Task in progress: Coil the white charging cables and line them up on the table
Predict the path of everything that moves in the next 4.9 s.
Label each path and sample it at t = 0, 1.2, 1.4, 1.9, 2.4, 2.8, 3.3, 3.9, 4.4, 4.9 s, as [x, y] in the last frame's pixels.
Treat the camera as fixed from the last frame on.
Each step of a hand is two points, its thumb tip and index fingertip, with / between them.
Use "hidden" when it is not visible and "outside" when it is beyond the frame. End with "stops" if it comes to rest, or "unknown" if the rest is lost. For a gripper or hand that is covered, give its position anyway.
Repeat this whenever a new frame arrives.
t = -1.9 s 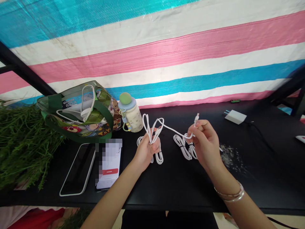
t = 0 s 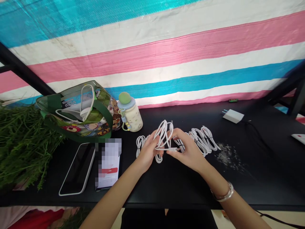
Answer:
white charging cable: [163, 135] [161, 133] [161, 134] [165, 136] [164, 135] [166, 137] [167, 136] [169, 139] [171, 140] [173, 139]
left hand: [163, 134]/[165, 130] [160, 132]/[164, 130] [161, 133]/[164, 129] [163, 135]/[166, 133] [161, 133]/[164, 130] [164, 134]/[167, 132] [164, 133]/[167, 132] [168, 138]/[171, 134] [170, 139]/[172, 136] [169, 139]/[170, 132]
right hand: [163, 147]/[167, 143] [167, 141]/[168, 137] [165, 141]/[164, 143] [165, 142]/[164, 146] [164, 143]/[158, 146] [177, 134]/[167, 137] [179, 130]/[174, 139] [179, 139]/[174, 140] [179, 147]/[175, 145] [182, 134]/[175, 143]

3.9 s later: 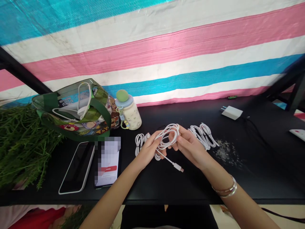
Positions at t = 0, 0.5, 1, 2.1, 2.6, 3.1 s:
left hand: [166, 135]/[170, 132] [169, 136]/[171, 133] [167, 136]/[169, 130] [167, 137]/[169, 128] [166, 137]/[168, 131] [157, 132]/[158, 127]
right hand: [177, 136]/[172, 138] [177, 144]/[174, 142] [180, 131]/[174, 140] [173, 148]/[169, 154] [171, 141]/[167, 151] [173, 133]/[169, 132]

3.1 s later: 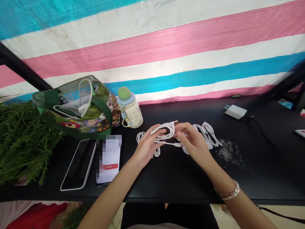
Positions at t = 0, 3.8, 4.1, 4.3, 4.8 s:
white charging cable: [164, 133] [172, 136] [166, 132] [167, 132] [174, 135]
left hand: [159, 131]/[160, 126] [161, 136]/[168, 133] [158, 132]/[164, 130] [158, 133]/[163, 130] [165, 136]/[168, 132]

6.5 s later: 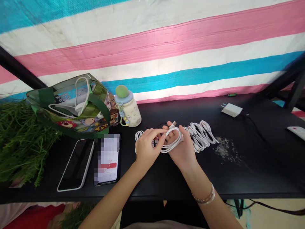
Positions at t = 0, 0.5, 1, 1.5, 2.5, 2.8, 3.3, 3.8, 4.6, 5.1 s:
white charging cable: [171, 139] [170, 140] [169, 140] [168, 141] [167, 143] [167, 143] [175, 140] [181, 136] [179, 136] [181, 137]
left hand: [162, 133]/[166, 133] [163, 135]/[167, 132] [163, 134]/[165, 134] [164, 135]/[166, 135] [163, 137]/[164, 137] [163, 135]/[165, 135] [166, 138]/[163, 141] [175, 149]/[170, 136] [172, 146]/[168, 138] [176, 148]/[176, 147]
right hand: [178, 123]/[169, 124] [176, 124]/[167, 125] [174, 125]/[166, 126] [174, 125]/[166, 126] [171, 128]/[162, 127] [171, 125]/[164, 128] [183, 124]/[177, 126] [192, 122]/[184, 124] [188, 122]/[182, 124] [190, 122]/[185, 124]

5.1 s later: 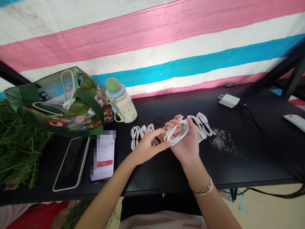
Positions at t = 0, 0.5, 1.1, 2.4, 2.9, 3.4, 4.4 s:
left hand: [171, 143]/[172, 141] [177, 145]/[169, 149] [178, 154]/[165, 152] [174, 141]/[170, 158] [169, 135]/[162, 155] [165, 134]/[158, 153] [168, 133]/[161, 152]
right hand: [186, 115]/[181, 117] [184, 114]/[182, 121] [180, 114]/[179, 123] [183, 117]/[183, 124] [183, 116]/[178, 119] [176, 117]/[172, 119] [183, 116]/[180, 123]

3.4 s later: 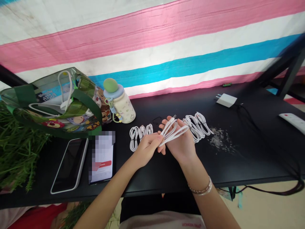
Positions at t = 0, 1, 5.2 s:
left hand: [164, 134]/[157, 153] [167, 133]/[160, 152] [164, 135]/[163, 157]
right hand: [174, 117]/[171, 119] [182, 116]/[178, 123] [176, 208]/[170, 227]

